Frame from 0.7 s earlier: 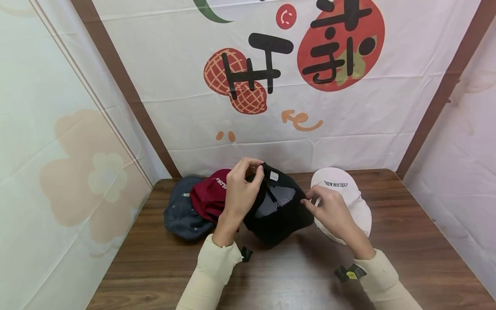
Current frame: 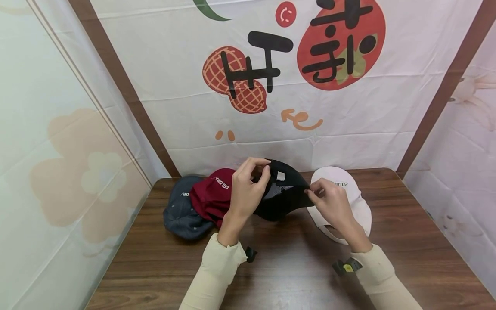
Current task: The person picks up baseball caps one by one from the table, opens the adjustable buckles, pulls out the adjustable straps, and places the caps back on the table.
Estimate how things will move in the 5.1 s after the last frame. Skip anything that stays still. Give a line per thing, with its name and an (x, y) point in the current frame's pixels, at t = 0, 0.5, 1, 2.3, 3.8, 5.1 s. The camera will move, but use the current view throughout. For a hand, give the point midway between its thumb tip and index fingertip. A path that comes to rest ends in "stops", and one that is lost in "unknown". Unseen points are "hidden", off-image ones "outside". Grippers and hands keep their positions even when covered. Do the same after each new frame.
black baseball cap: (281, 189) (285, 181) (289, 174) (295, 180) (296, 196) (294, 198)
left hand: (260, 165) (267, 168) (275, 172) (291, 189) (289, 202) (273, 197)
right hand: (299, 191) (304, 187) (306, 182) (312, 184) (306, 186) (291, 190)

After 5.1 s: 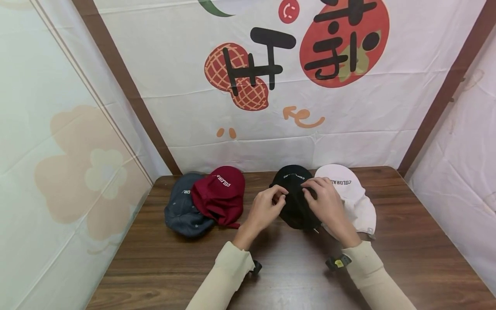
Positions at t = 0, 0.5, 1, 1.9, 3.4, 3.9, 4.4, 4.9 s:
left hand: (275, 195) (261, 193) (245, 191) (213, 186) (193, 191) (191, 191) (196, 190) (199, 191)
right hand: (293, 188) (282, 191) (262, 199) (240, 194) (214, 202) (214, 203) (215, 202) (219, 200)

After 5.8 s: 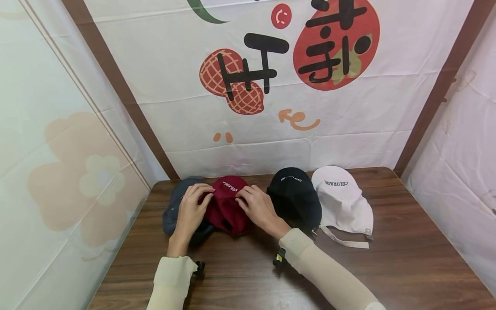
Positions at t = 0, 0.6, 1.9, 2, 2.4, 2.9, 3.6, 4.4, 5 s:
burgundy baseball cap: (227, 204) (231, 208) (235, 209) (235, 209) (236, 207) (236, 205) (237, 206) (245, 214) (252, 222)
left hand: (204, 192) (207, 190) (213, 184) (213, 183) (211, 182) (210, 181) (210, 180) (218, 185) (225, 191)
right hand: (226, 198) (230, 195) (240, 194) (241, 194) (249, 198) (254, 210) (254, 208) (260, 195) (266, 194)

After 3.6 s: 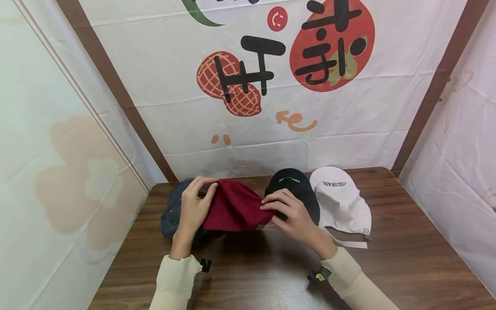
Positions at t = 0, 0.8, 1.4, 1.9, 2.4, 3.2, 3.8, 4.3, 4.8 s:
burgundy baseball cap: (235, 208) (243, 216) (251, 224) (259, 231) (266, 233) (268, 239) (268, 247) stops
left hand: (208, 182) (216, 187) (223, 193) (230, 196) (247, 193) (259, 197) (255, 195) (250, 192) (251, 192)
right hand: (253, 210) (258, 197) (264, 196) (271, 196) (269, 195) (263, 197) (258, 201) (262, 206) (263, 205)

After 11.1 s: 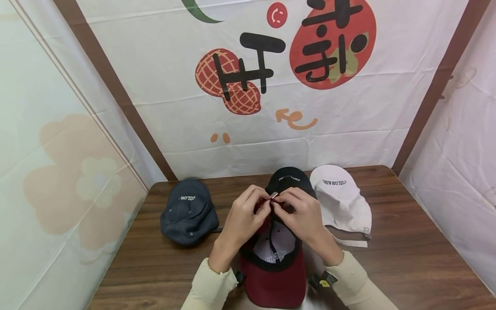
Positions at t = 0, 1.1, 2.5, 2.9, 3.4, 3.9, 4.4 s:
left hand: (259, 200) (251, 196) (264, 216) (264, 213) (260, 211) (263, 219) (257, 210)
right hand: (264, 201) (271, 198) stops

